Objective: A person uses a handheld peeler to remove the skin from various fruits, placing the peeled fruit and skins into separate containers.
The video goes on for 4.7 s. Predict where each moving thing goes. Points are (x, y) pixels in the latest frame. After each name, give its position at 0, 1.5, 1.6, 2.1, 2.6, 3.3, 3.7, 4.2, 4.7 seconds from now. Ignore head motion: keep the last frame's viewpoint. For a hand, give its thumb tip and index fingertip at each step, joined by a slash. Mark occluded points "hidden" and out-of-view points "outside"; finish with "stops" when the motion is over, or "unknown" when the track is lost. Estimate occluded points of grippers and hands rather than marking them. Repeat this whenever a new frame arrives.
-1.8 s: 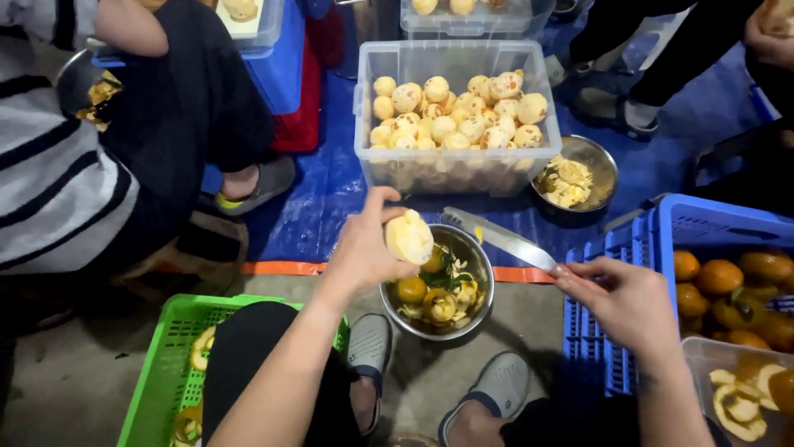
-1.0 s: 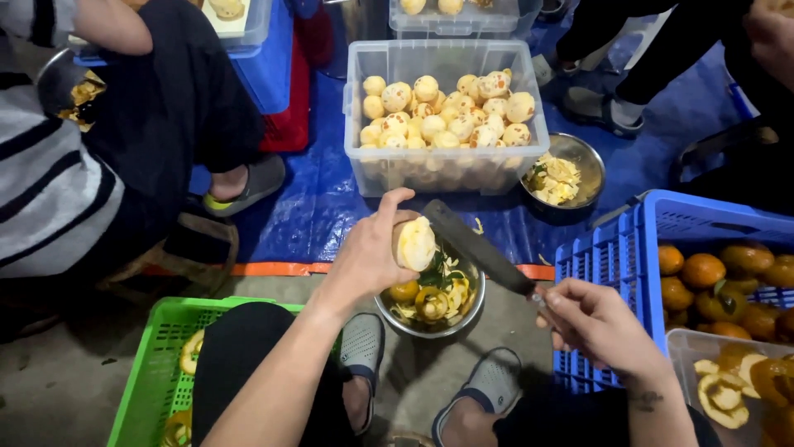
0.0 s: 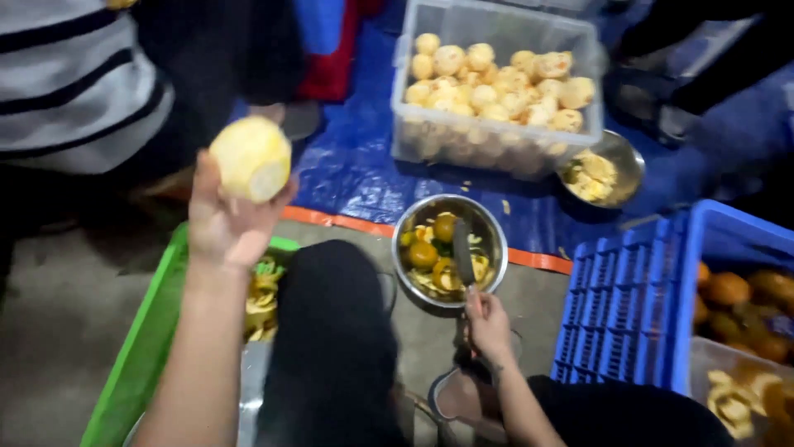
knife with reddish handle: (465, 263) (486, 242) (478, 243) (473, 240) (463, 232) (444, 230) (444, 237) (441, 231) (445, 225)
pale peeled orange: (252, 159) (457, 145) (457, 144) (449, 154) (430, 158) (416, 172) (410, 181) (408, 192) (408, 229)
left hand: (205, 151)/(247, 135) (463, 167)/(444, 133) (462, 167)/(444, 131) (453, 174)/(438, 142) (424, 171)/(428, 142) (395, 162)/(428, 155) (395, 164)/(432, 168) (400, 165)/(443, 186) (401, 190)/(429, 211)
right hand: (465, 304)/(471, 298) (512, 292)/(506, 300) (509, 294)/(499, 308) (493, 305)/(507, 288) (494, 291)/(505, 276) (480, 287)/(490, 265) (481, 290)/(490, 272) (481, 283)/(487, 265) (478, 271)/(490, 261)

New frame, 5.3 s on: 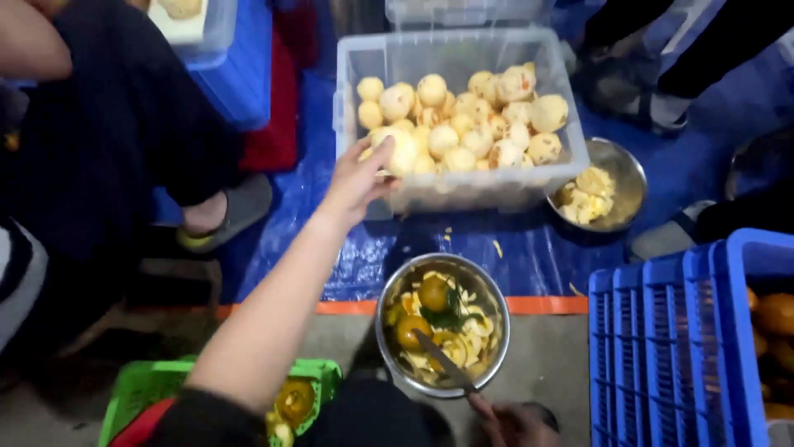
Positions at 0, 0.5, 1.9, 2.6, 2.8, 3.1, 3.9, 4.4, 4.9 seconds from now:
knife with reddish handle: (449, 368) (504, 403) (471, 307) (413, 304) (414, 310) (349, 283) (529, 301) (468, 332) (451, 341)
green-yellow orange: (413, 332) (413, 332) (442, 381) (130, 369) (149, 387) (442, 407) (423, 323) (444, 293) (427, 285)
left hand: (392, 140)/(380, 137) (401, 318)/(406, 287) (452, 366)/(443, 339) outside/(73, 372) outside/(91, 384) outside/(393, 417) (379, 327)/(388, 300) (393, 287)/(428, 269) (370, 288)/(425, 271)
right hand: (485, 418)/(492, 415) (526, 444)/(531, 429) (456, 404)/(465, 370) (434, 363)/(437, 344) (454, 364)/(444, 354) (425, 341)/(407, 276) (558, 379)/(526, 381) (527, 418)/(512, 420) (504, 431)/(508, 430)

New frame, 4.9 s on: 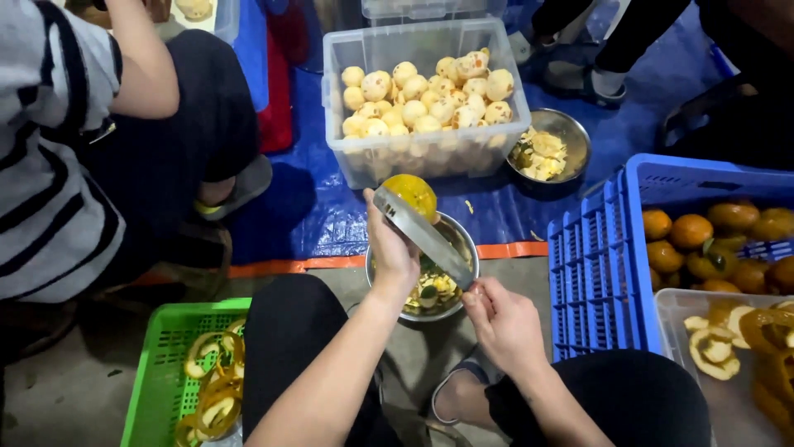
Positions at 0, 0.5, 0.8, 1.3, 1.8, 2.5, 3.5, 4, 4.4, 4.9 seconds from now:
knife with reddish handle: (428, 241) (422, 234) (414, 235) (421, 242) (421, 231) (434, 235) (430, 248) (447, 255) (442, 253) (434, 251)
green-yellow orange: (408, 201) (421, 220) (414, 229) (406, 251) (397, 246) (420, 238) (438, 261) (424, 239) (433, 248) (437, 255)
left hand: (366, 193)/(405, 187) (384, 213)/(404, 213) (377, 211)/(406, 208) (380, 217)/(408, 225) (372, 214)/(408, 232) (453, 275)/(409, 203) (442, 297)/(451, 227) (441, 274)/(420, 211) (438, 281)/(435, 217) (462, 297)/(436, 216)
right hand: (468, 295)/(474, 303) (455, 293)/(463, 303) (454, 293)/(467, 299) (463, 287)/(481, 292) (461, 274)/(458, 274) (468, 287)/(480, 232) (478, 288)/(475, 232) (484, 291)/(484, 237) (484, 289)/(482, 237) (475, 291)/(471, 244)

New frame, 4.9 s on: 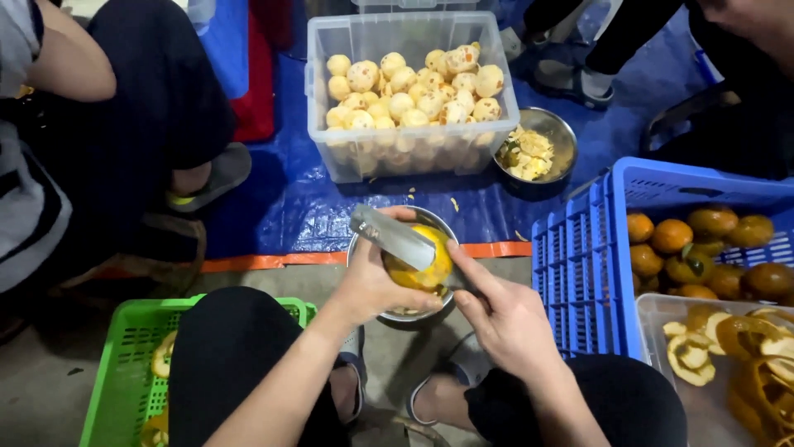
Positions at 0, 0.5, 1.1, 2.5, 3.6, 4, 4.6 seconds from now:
green-yellow orange: (417, 257) (416, 263) (422, 274) (412, 254) (420, 280) (399, 255) (411, 276)
left hand: (441, 302)/(417, 216) (433, 298)/(430, 228) (429, 310)/(427, 236) (444, 293)/(412, 217) (422, 318)/(432, 234) (428, 290)/(416, 218) (426, 312)/(431, 233)
right hand: (456, 295)/(453, 246) (461, 298)/(454, 246) (469, 297)/(454, 248) (457, 293)/(455, 241) (468, 299)/(454, 250) (464, 298)/(461, 246) (472, 303)/(458, 250)

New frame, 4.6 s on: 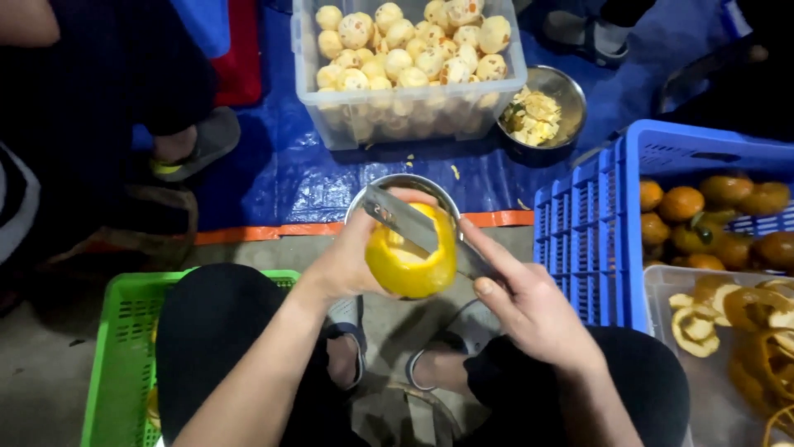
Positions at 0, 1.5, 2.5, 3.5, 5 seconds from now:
knife with reddish handle: (423, 232) (417, 201) (423, 208) (422, 209) (428, 187)
green-yellow orange: (411, 251) (411, 228) (415, 245) (397, 229) (414, 230)
left hand: (427, 290)/(432, 203) (454, 273)/(406, 182) (429, 283)/(440, 194) (408, 253)/(399, 177) (429, 260)/(413, 182)
right hand: (475, 278)/(461, 221) (465, 267)/(458, 209) (473, 266)/(458, 209) (467, 266)/(460, 210) (469, 257)/(460, 204)

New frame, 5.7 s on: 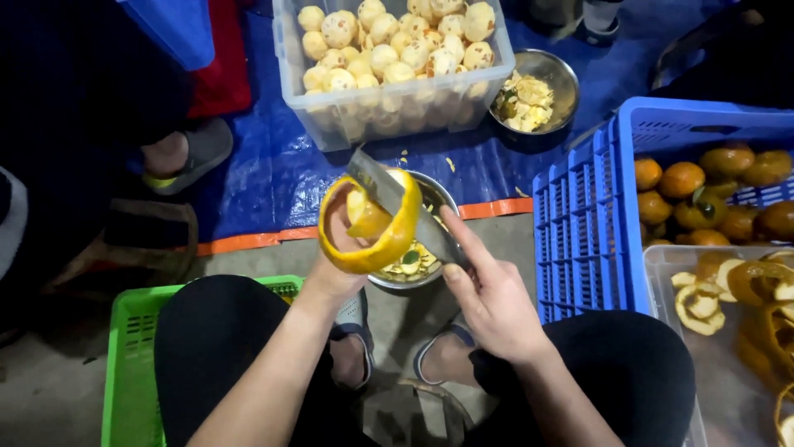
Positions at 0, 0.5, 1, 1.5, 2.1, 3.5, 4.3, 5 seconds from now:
knife with reddish handle: (406, 210) (410, 205) (404, 200) (420, 207) (411, 215) (411, 217) (407, 219) (397, 232)
green-yellow orange: (375, 215) (387, 230) (399, 227) (405, 235) (407, 243) (408, 236) (409, 236) (404, 226)
left hand: (412, 237)/(396, 173) (409, 239)/(395, 187) (428, 241)/(413, 198) (409, 204)/(418, 174) (410, 269)/(441, 202) (425, 276)/(426, 197) (427, 276)/(423, 195) (417, 265)/(412, 187)
right hand: (454, 266)/(449, 210) (465, 263)/(450, 206) (454, 260)/(449, 206) (470, 267)/(458, 207) (468, 270)/(452, 220) (463, 264)/(445, 212) (465, 273)/(450, 218) (457, 276)/(443, 225)

